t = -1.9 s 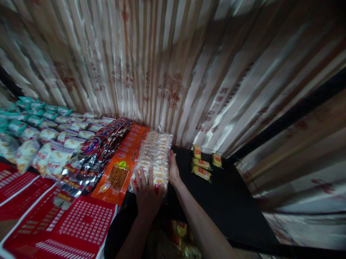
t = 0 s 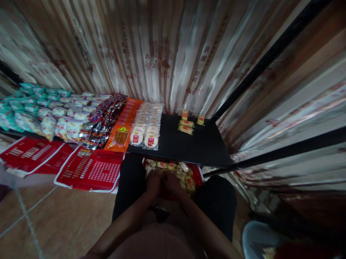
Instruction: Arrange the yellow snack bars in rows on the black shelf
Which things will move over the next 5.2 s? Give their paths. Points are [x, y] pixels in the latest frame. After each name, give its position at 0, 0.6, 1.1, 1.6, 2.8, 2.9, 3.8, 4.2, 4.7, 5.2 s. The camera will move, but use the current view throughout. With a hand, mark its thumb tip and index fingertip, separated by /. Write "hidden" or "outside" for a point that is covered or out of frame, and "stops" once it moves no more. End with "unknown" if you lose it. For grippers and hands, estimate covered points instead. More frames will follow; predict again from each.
round white rice cracker packet with red label: hidden [166, 168] [164, 162] [156, 159] [150, 159] [149, 154] [137, 139] [139, 139] stops
left hand: [159, 178]/[160, 172] [163, 169]/[163, 154] [158, 159]/[158, 154] [153, 156]/[153, 150] [141, 151]/[143, 150] [140, 151]/[141, 148] [138, 147]/[133, 137] [139, 145]/[135, 137] stops
right hand: [166, 180]/[161, 172] [170, 167]/[171, 168] [171, 161]/[169, 162] [165, 165]/[162, 161] [151, 160]/[154, 160] [151, 154]/[153, 154] [141, 143]/[141, 145] [149, 145]/[146, 138] [152, 146]/[150, 140] [152, 146]/[151, 140]

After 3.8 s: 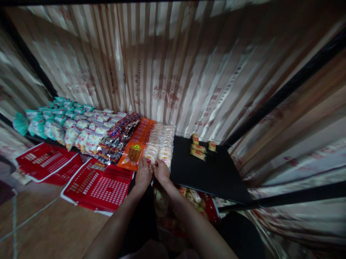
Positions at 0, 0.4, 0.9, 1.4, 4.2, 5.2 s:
round white rice cracker packet with red label: hidden hidden hidden hidden [169, 197] [167, 174]
left hand: [151, 167]/[146, 157] [151, 166]/[148, 157] [152, 164]/[149, 156] [152, 163]/[150, 156] [169, 201]/[171, 201] [161, 181]/[162, 170]
right hand: [154, 164]/[154, 166] [162, 167]/[159, 159] [165, 168]/[163, 161] [164, 169]/[163, 162] [171, 199]/[167, 187] [169, 173]/[172, 175]

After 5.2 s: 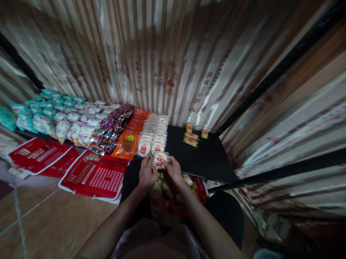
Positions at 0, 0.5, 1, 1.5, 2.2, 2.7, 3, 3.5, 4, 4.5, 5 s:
round white rice cracker packet with red label: [160, 160] [158, 152] [158, 152] [158, 152] [158, 152] [158, 152] [158, 152] [158, 152] [158, 152] hidden hidden
round white rice cracker packet with red label: hidden hidden hidden hidden [160, 188] [160, 183] [161, 182] [159, 181] [158, 167] [157, 156] [157, 156]
left hand: [154, 167]/[155, 157] [155, 170]/[158, 158] [155, 167]/[159, 157] [159, 175]/[162, 175] [161, 193]/[159, 187] [163, 181]/[164, 179] [159, 179]/[162, 176] [158, 176]/[158, 168] [155, 166]/[155, 163] [154, 155]/[154, 149] [153, 158]/[151, 149]
right hand: [162, 159]/[165, 161] [161, 158]/[163, 155] [162, 156]/[165, 151] [166, 166]/[165, 161] [165, 187]/[159, 184] [164, 178]/[160, 174] [167, 176]/[165, 167] [164, 182]/[162, 179] [160, 170]/[162, 169] [160, 159]/[162, 161] [159, 158]/[161, 160]

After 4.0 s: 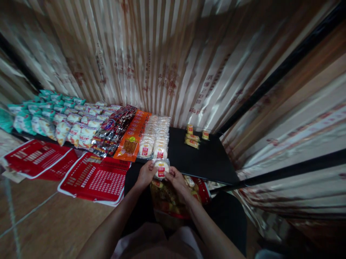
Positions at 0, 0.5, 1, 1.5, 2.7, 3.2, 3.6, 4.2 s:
round white rice cracker packet with red label: [161, 170] [160, 158] [159, 158] [159, 157] [159, 150] [160, 148] [161, 155] [160, 153]
left hand: [158, 168]/[157, 165] [156, 157]/[156, 151] [155, 160]/[153, 151] [156, 160]/[154, 151] [150, 154]/[146, 147] [153, 153]/[147, 145] stops
right hand: [164, 172]/[165, 172] [163, 161]/[165, 163] [162, 160]/[164, 163] [163, 161]/[164, 160] [156, 156]/[158, 147] [159, 155]/[159, 146] [166, 152]/[168, 143] [167, 145]/[169, 141]

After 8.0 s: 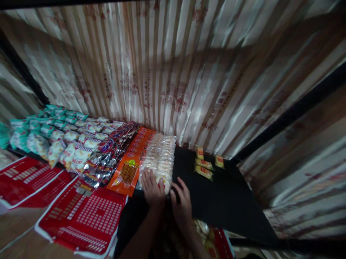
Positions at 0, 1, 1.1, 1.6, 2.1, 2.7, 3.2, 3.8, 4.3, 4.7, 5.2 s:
left hand: [158, 180]/[150, 170] [155, 192]/[149, 180] [155, 192]/[150, 180] [155, 189]/[149, 178] [156, 189]/[149, 178] [156, 191]/[154, 180] [157, 195]/[155, 183] [160, 196]/[158, 184] stops
right hand: [173, 191]/[171, 183] [163, 197]/[163, 187] [163, 197]/[163, 187] [161, 194]/[163, 186] [161, 194]/[163, 185] [166, 200]/[162, 189] [169, 204]/[163, 192] [172, 199]/[170, 185] [170, 200]/[169, 185] [169, 199]/[168, 184] [172, 195]/[172, 183]

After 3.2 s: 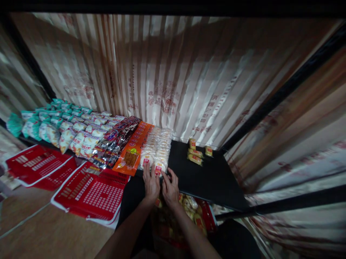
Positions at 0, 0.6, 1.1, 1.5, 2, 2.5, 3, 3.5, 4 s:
round white rice cracker packet with red label: [159, 168] [160, 168] [160, 167] [159, 167] [160, 168] [160, 163] [161, 159] stops
left hand: [157, 175]/[155, 165] [159, 176]/[157, 166] [159, 175]/[157, 166] [159, 175]/[157, 166] [159, 175]/[157, 166] [152, 166]/[146, 159] [155, 161]/[148, 153] [156, 160]/[147, 152] [161, 161]/[156, 152]
right hand: [166, 181]/[162, 172] [168, 178]/[167, 168] [167, 179]/[166, 168] [167, 178]/[166, 167] [169, 175]/[169, 166] [160, 172]/[159, 163] [160, 173]/[155, 162] [159, 174]/[154, 162] [178, 160]/[180, 154]

